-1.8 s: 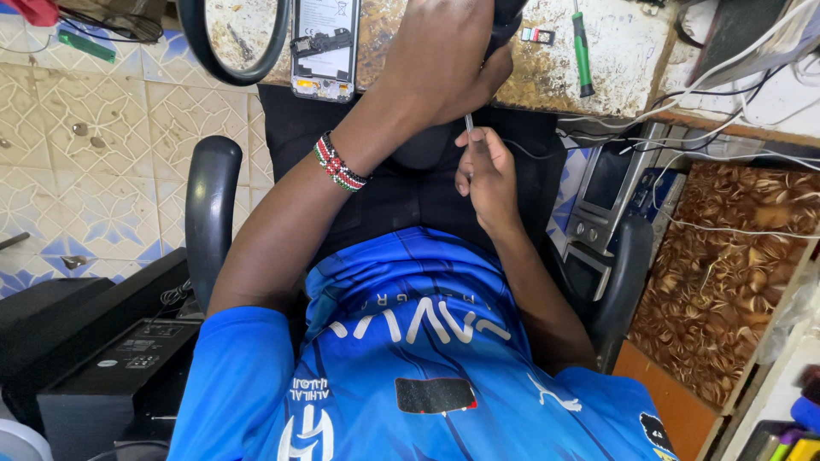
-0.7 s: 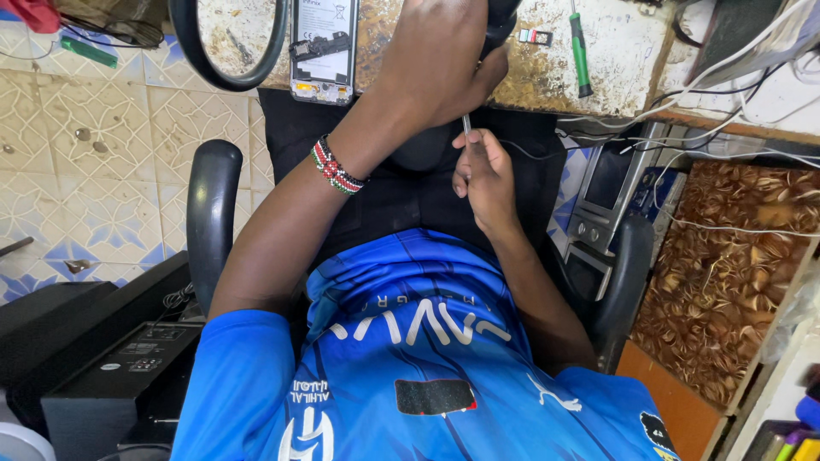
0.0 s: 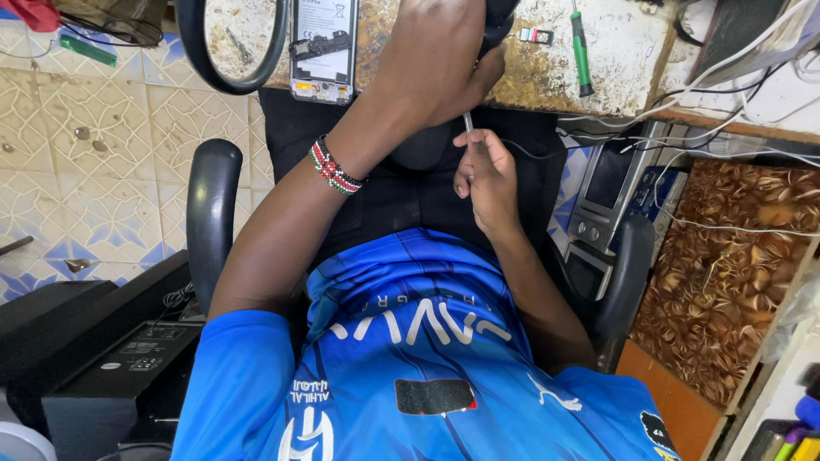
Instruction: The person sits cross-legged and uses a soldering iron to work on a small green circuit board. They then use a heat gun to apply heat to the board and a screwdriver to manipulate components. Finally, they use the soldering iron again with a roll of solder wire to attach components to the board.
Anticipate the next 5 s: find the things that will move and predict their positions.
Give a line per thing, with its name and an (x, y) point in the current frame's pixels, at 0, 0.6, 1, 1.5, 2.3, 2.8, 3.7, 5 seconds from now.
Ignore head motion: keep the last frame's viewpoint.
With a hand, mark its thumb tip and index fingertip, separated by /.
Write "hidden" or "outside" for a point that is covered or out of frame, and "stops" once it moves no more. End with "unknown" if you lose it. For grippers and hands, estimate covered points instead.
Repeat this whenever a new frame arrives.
black heat gun: (500, 22) (500, 20) (500, 21) (499, 21) (499, 22) (499, 23) (498, 24) (400, 14)
metal tweezers: (468, 123) (470, 122) (470, 121) (469, 121) (470, 122) (469, 123) (469, 122) (506, 116)
left hand: (507, 54)/(482, 21) (509, 52)/(484, 15) (508, 52)/(483, 17) (508, 51)/(483, 17) (509, 51)/(484, 15) (507, 54)/(479, 23) (508, 52)/(481, 17) (440, 39)/(401, 17)
right hand: (475, 139)/(459, 151) (476, 141)/(460, 152) (478, 139)/(462, 151) (475, 139)/(460, 151) (475, 140)/(461, 151) (474, 140)/(460, 150) (474, 139)/(462, 153) (510, 144)/(495, 160)

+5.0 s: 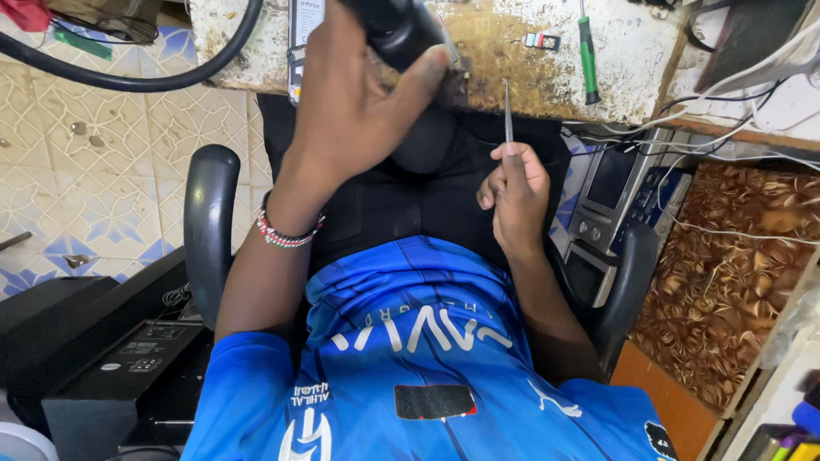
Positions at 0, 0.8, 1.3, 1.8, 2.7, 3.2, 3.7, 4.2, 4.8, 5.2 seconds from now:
black heat gun: (400, 29) outside hidden hidden hidden hidden hidden hidden hidden hidden
metal tweezers: (509, 124) (521, 139) (500, 131) (494, 146) (488, 149) (553, 117) (617, 46) (604, 33) stops
ribbed metal heat sink block: hidden (439, 37) (439, 37) (439, 37) (439, 37) (439, 37) (439, 37) (442, 37) outside outside
left hand: (441, 56)/(400, 33) outside unknown
right hand: (512, 153)/(497, 168) (530, 162)/(508, 174) (511, 164)/(488, 174) (502, 173)/(481, 180) (497, 179)/(475, 184) (556, 153)/(537, 149) (617, 82)/(626, 64) (664, 62)/(631, 69) (664, 69)/(631, 73) (642, 83)/(620, 77)

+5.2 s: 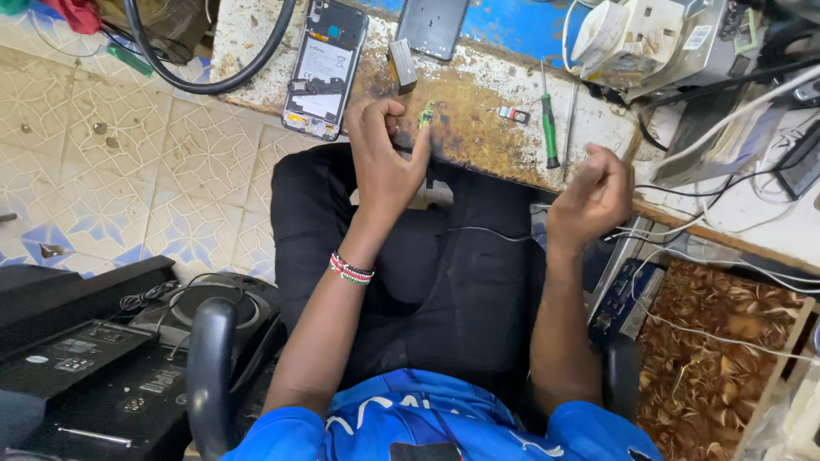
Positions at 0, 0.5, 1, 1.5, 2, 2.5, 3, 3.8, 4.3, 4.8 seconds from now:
small green circuit board: (425, 115) (425, 115) (418, 142) (409, 146) (408, 123) stops
soldering iron: hidden hidden hidden hidden hidden hidden hidden (769, 258) (660, 268) (633, 261)
left hand: (430, 135)/(401, 119) (408, 167)/(425, 175) (406, 153)/(427, 173) (406, 155)/(417, 180) (399, 134)/(413, 157) (429, 187)/(432, 214) (426, 178)/(430, 199) outside unknown
right hand: (596, 166)/(579, 158) (426, 132)/(431, 104) (422, 151)/(420, 133) (424, 158)/(422, 136) (470, 165)/(473, 144) outside unknown

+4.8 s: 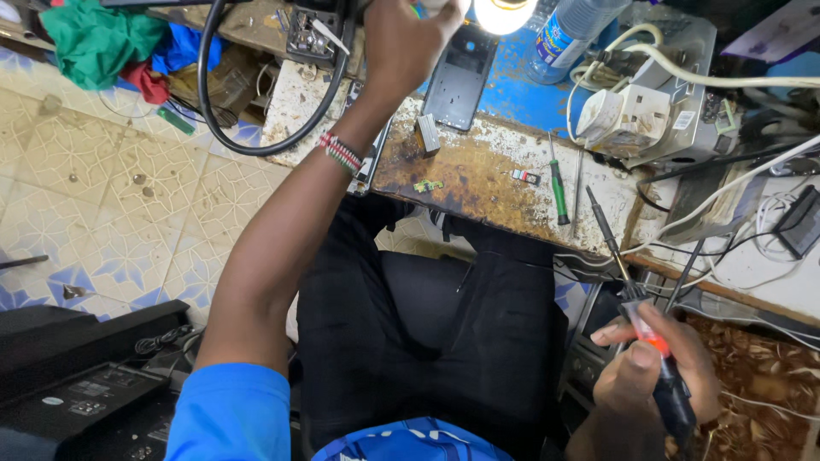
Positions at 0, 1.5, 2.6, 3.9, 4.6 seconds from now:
soldering iron: (639, 314) (501, 216) (511, 227) stops
white solder wire spool: (436, 8) (398, 227) (392, 211) (392, 208) (395, 204)
left hand: (462, 6)/outside (439, 239)/(430, 240) (424, 208)/(413, 210) (424, 205)/(413, 206) (426, 200)/(416, 202)
right hand: (648, 346)/(645, 312) (475, 237)/(487, 232) (524, 232)/(532, 225) stops

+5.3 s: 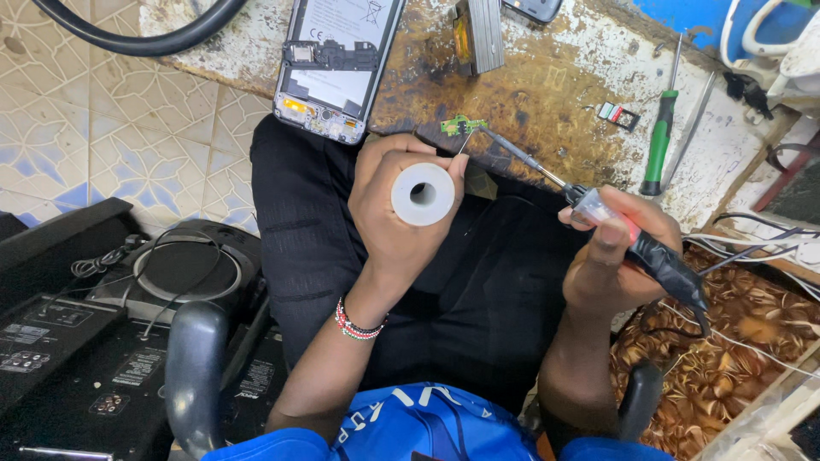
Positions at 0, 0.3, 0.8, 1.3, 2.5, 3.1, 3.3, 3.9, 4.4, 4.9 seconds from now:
small green circuit board: (463, 125) (464, 123) (470, 124) (472, 122) (473, 120) (474, 120) (474, 120) (471, 124) (469, 128) (468, 156)
soldering iron: (588, 206) (586, 205) (592, 204) (595, 205) (601, 201) (597, 203) (599, 204) (753, 309) (691, 294) (627, 275)
white solder wire spool: (423, 195) (444, 211) (446, 208) (449, 212) (455, 211) (455, 211) (455, 211) (560, 145) (549, 150) (549, 150)
left hand: (465, 167)/(449, 171) (483, 185)/(470, 195) (483, 183)/(468, 194) (486, 186)/(473, 198) (493, 189)/(476, 201) (495, 188)/(475, 200) (494, 188)/(476, 201) (601, 183)/(567, 119) (452, 142)/(469, 210) (456, 161)/(488, 192)
right hand: (614, 232)/(616, 202) (615, 234)/(617, 201) (618, 232)/(620, 202) (618, 234)/(623, 203) (624, 231)/(631, 202) (622, 232)/(628, 202) (625, 235)/(630, 204) (804, 361)/(783, 320) (738, 343)/(729, 301) (666, 320)/(661, 277)

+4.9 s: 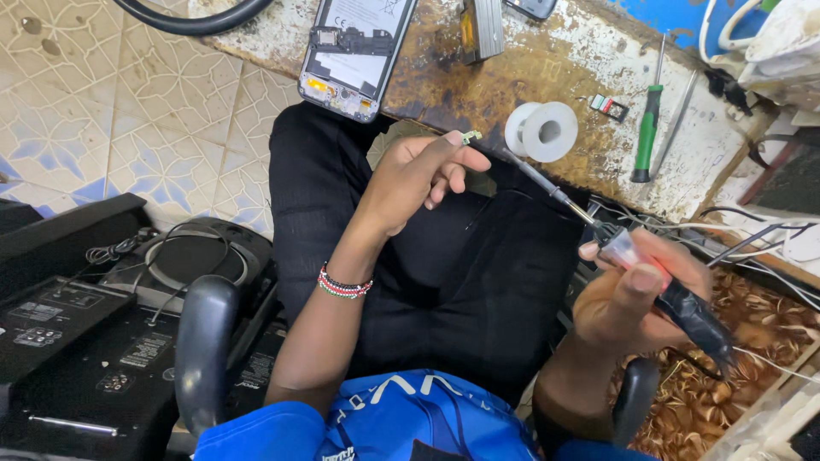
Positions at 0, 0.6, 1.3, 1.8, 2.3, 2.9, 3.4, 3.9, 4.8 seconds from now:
small green circuit board: (469, 137) (458, 119) (457, 119) (461, 98) (460, 114) (459, 114) (459, 114) (455, 108) (435, 114)
soldering iron: (615, 245) (572, 204) (572, 203) (673, 254) (588, 202) (576, 193) (577, 196) (680, 258) (618, 232)
left hand: (458, 140)/(487, 172) (451, 139)/(483, 154) (450, 140)/(481, 163) (453, 144)/(492, 154) (452, 137)/(488, 155) (451, 136)/(486, 157) (451, 137)/(486, 157) (449, 150)/(487, 165) (428, 134)/(465, 154)
right hand: (649, 280)/(647, 249) (593, 233)/(603, 205) (595, 233)/(601, 203) (693, 294)/(694, 269) (617, 235)/(619, 204) (599, 223)/(608, 195) (599, 226)/(610, 196) (707, 297)/(704, 273) (649, 265)/(651, 235)

